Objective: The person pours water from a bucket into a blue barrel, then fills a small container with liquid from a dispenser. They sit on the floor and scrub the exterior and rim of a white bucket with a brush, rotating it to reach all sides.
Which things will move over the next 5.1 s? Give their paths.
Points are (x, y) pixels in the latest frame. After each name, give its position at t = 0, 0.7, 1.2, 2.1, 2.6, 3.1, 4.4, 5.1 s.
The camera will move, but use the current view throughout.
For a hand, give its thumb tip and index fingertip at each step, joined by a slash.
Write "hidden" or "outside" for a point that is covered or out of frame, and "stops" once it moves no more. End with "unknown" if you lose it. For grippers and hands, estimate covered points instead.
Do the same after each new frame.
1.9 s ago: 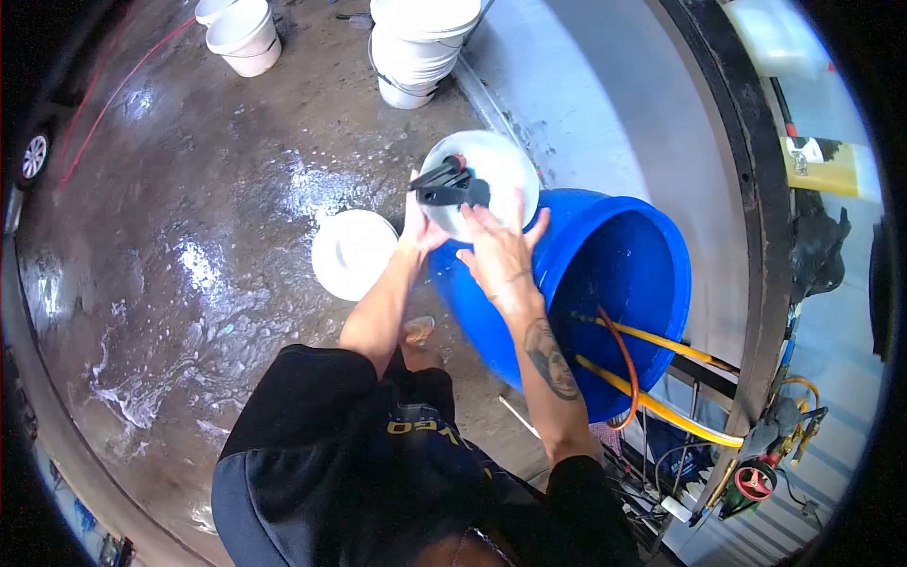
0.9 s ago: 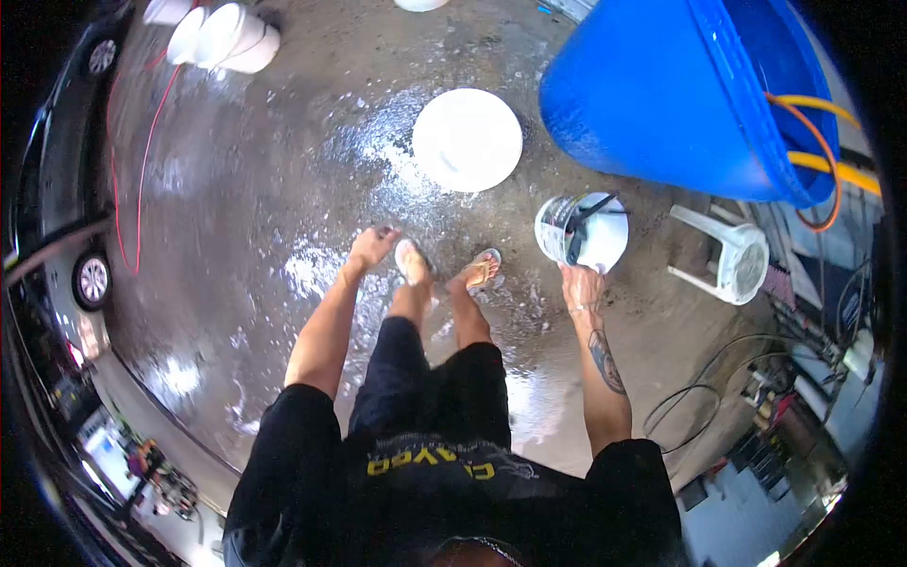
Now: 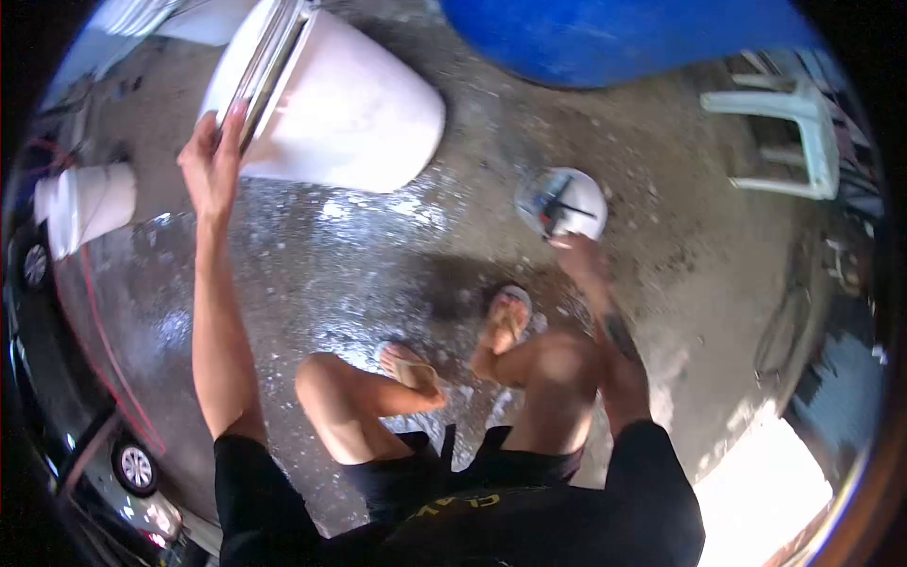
large white bucket: (333, 102) (254, 171) (298, 205) (308, 197) (309, 218) (318, 207) (240, 253) (274, 244)
black scrub brush: (543, 208) (560, 193) (563, 197) (566, 216) (575, 211) (327, 81) (576, 166) (555, 203)
left hand: (236, 107)/(233, 114) (204, 205)/(195, 207) (234, 214)/(228, 210) (243, 179)/(212, 179) (260, 164)/(232, 132) (284, 138)/(258, 105) (240, 195)/(251, 128) (302, 205)/(242, 153)
right hand: (563, 247)/(556, 237) (564, 208)/(558, 194) (560, 207)/(555, 202) (569, 224)/(549, 201) (590, 214)/(602, 157) (320, 99)/(334, 64) (566, 193)/(581, 152) (552, 192)/(560, 184)

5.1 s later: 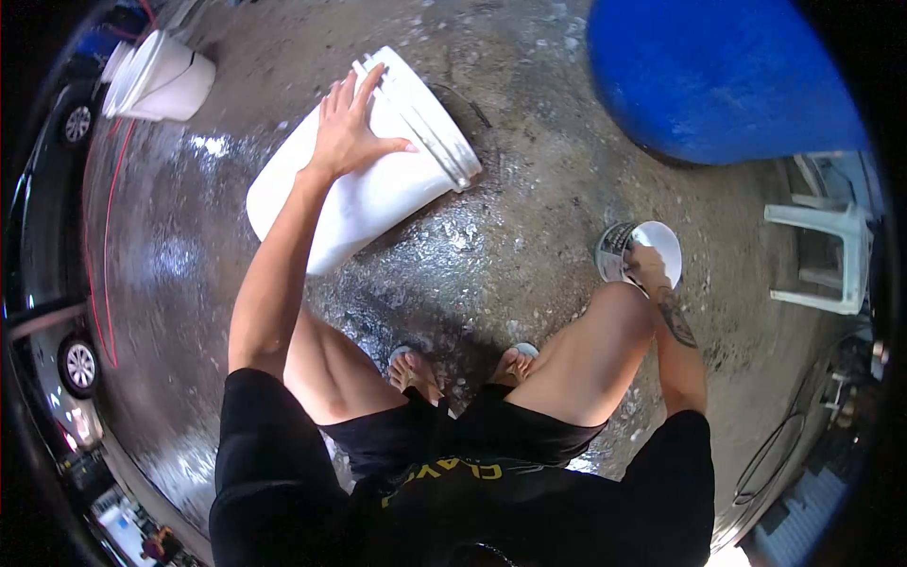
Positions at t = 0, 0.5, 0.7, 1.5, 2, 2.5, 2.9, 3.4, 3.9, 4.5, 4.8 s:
large white bucket: (366, 167) (344, 161) (342, 160) (332, 161) (331, 165) (335, 167) (343, 181) (352, 196) (351, 189) (365, 206) (365, 209)
black scrub brush: (629, 261) (698, 249) (582, 171) (429, 107) (438, 101) (435, 100) (429, 109) (436, 117) (482, 171) (437, 122) (494, 213)
left hand: (411, 147)/(382, 61) (394, 117)/(360, 62) (388, 100)/(365, 71) (393, 104)/(376, 79) (403, 115)/(382, 87) (409, 127)/(390, 96) (434, 168)/(415, 130) (462, 216)/(442, 170) (412, 125)/(381, 103) (445, 185)/(425, 174) (455, 202)/(435, 190)
right hand: (631, 249)/(639, 245) (697, 265)/(714, 237) (571, 199)/(609, 140) (418, 130)/(459, 86) (426, 122)/(468, 71) (420, 125)/(461, 73) (422, 135)/(460, 83) (432, 148)/(473, 94) (470, 192)/(514, 140) (433, 152)/(474, 101) (484, 240)/(527, 182)

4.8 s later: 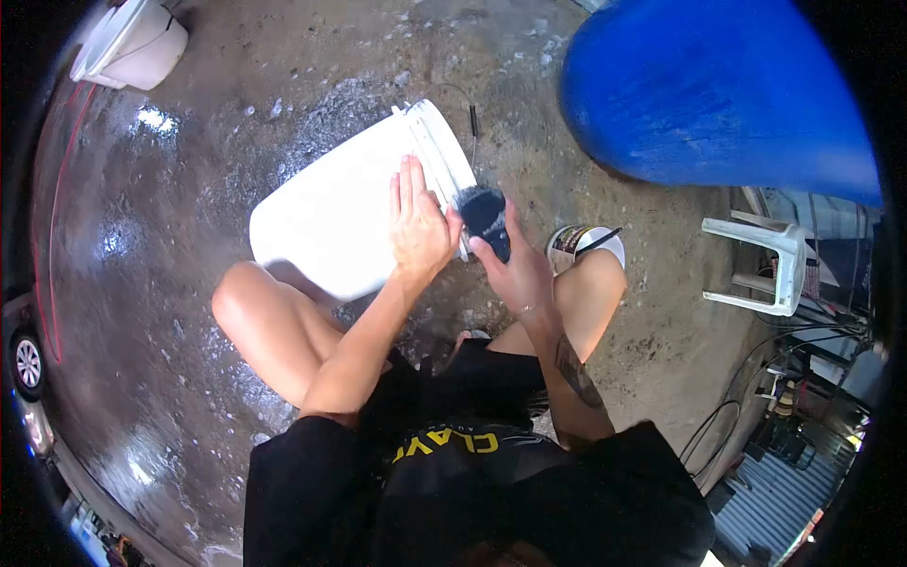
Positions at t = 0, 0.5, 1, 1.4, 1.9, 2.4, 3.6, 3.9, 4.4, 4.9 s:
large white bucket: (361, 201) (361, 208) (352, 190) (353, 174) (370, 171) (376, 164) (370, 164) (369, 163) (353, 164) (373, 156)
black scrub brush: (483, 215) (472, 180) (488, 212) (472, 188) (479, 217) (476, 220) (456, 159) (476, 223) (474, 178) (556, 97)
left hand: (447, 202)/(429, 190) (458, 216)/(437, 199) (433, 166)/(410, 150) (417, 128)/(387, 104) (401, 104)/(384, 86) (398, 92)/(378, 82) (404, 99)/(381, 103) (398, 96)/(380, 96) (397, 93)/(375, 93) (428, 130)/(432, 95)
right hand: (475, 238)/(512, 192) (468, 203)/(503, 164) (476, 233)/(517, 194) (462, 205)/(502, 164) (472, 230)/(503, 194) (464, 230)/(498, 200) (446, 179)/(485, 145) (462, 237)/(493, 210) (438, 195)/(458, 171) (528, 121)/(549, 110)

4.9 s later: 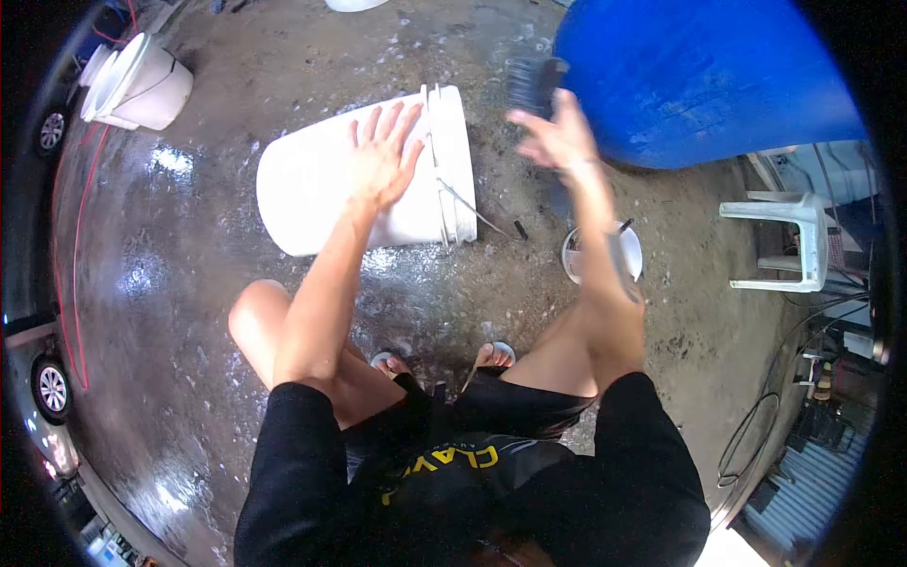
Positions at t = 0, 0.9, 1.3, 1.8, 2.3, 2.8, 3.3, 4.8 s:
large white bucket: (367, 170) (385, 171) (380, 173) (371, 167) (359, 178) (357, 176) (360, 165) (373, 150)
black scrub brush: (536, 88) (589, 256) (589, 256) (650, 220) (449, 81) (449, 76) (459, 83) (461, 151)
left hand: (417, 139)/(416, 105) (483, 233)/(451, 136) (487, 192)/(464, 152) (422, 133)/(397, 106) (418, 158)/(414, 119) (421, 153)/(414, 120) (420, 135)/(416, 98) (414, 98)/(413, 86)
right hand: (511, 115)/(532, 103) (582, 261)/(588, 249) (587, 259)/(602, 249) (641, 239)/(667, 197) (443, 102)/(478, 59) (442, 96)/(481, 62) (452, 98)/(491, 65) (448, 175)/(498, 135)

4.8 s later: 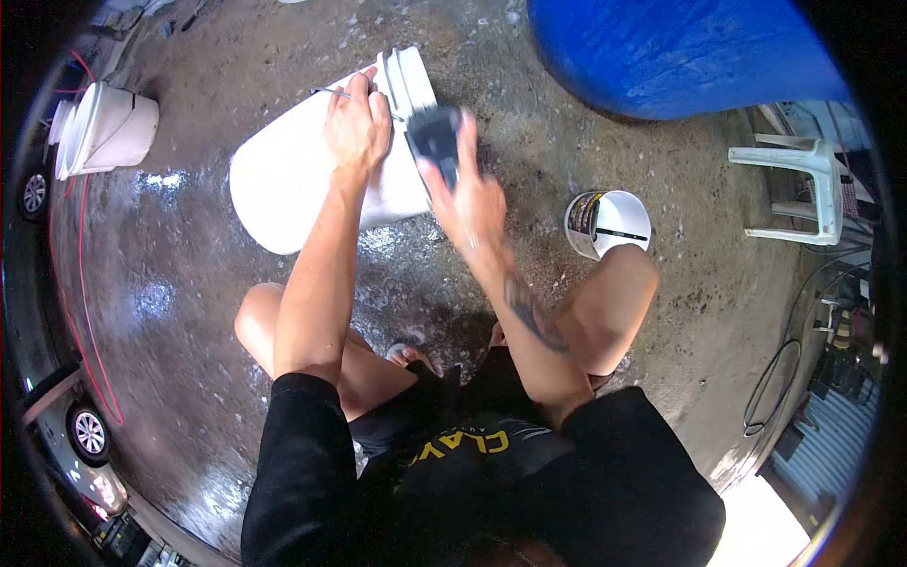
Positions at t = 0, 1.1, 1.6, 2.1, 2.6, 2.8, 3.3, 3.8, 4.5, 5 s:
large white bucket: (340, 153) (336, 155) (339, 156) (347, 150) (349, 149) (348, 151) (352, 149) (346, 148) (349, 147) (386, 190)
black scrub brush: (435, 139) (450, 179) (456, 204) (464, 224) (459, 214) (458, 213) (464, 225) (432, 154) (487, 165) (481, 50)
left hand: (372, 88)/(370, 74) (371, 82)/(374, 64) (374, 91)/(373, 71) (373, 82)/(372, 68) (375, 86)/(373, 76) (373, 90)/(371, 80) (373, 82)/(372, 73) (372, 81)/(373, 76) (369, 90)/(367, 76) (407, 117)/(417, 85)
right hand: (424, 167)/(474, 113) (439, 203)/(484, 157) (446, 222)/(491, 177) (452, 237)/(493, 199) (445, 226)/(490, 191) (444, 224)/(487, 189) (451, 233)/(489, 196) (419, 180)/(467, 127) (440, 185)/(454, 183) (446, 91)/(457, 94)

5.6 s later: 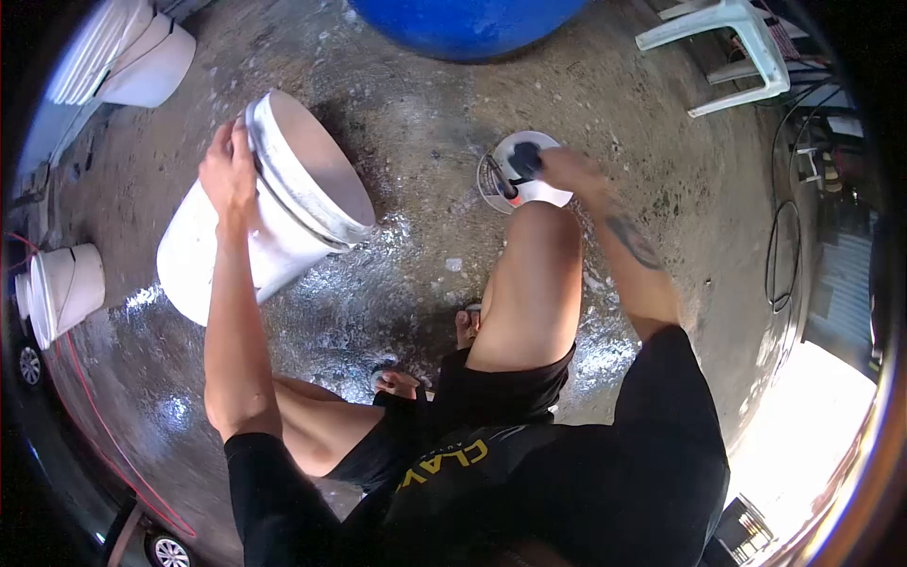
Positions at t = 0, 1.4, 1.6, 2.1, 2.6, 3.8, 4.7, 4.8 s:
large white bucket: (264, 207) (274, 226) (259, 235) (231, 244) (225, 244) (227, 240) (231, 252) (229, 253)
black scrub brush: (526, 159) (340, 214) (281, 151) (262, 117) (266, 122) (362, 223) (269, 120) (301, 162)
left hand: (235, 121)/(233, 117) (265, 163)/(261, 142) (266, 170)/(256, 144) (264, 184)/(257, 161) (255, 172)/(252, 155) (248, 161)/(245, 147) (266, 180)/(259, 164) (257, 176)/(253, 161)
right hand: (542, 178)/(543, 164) (345, 265)/(372, 188) (292, 202)/(331, 124) (252, 149)/(292, 89) (262, 158)/(301, 94) (356, 245)/(392, 187) (266, 149)/(296, 79) (295, 195)/(324, 119)

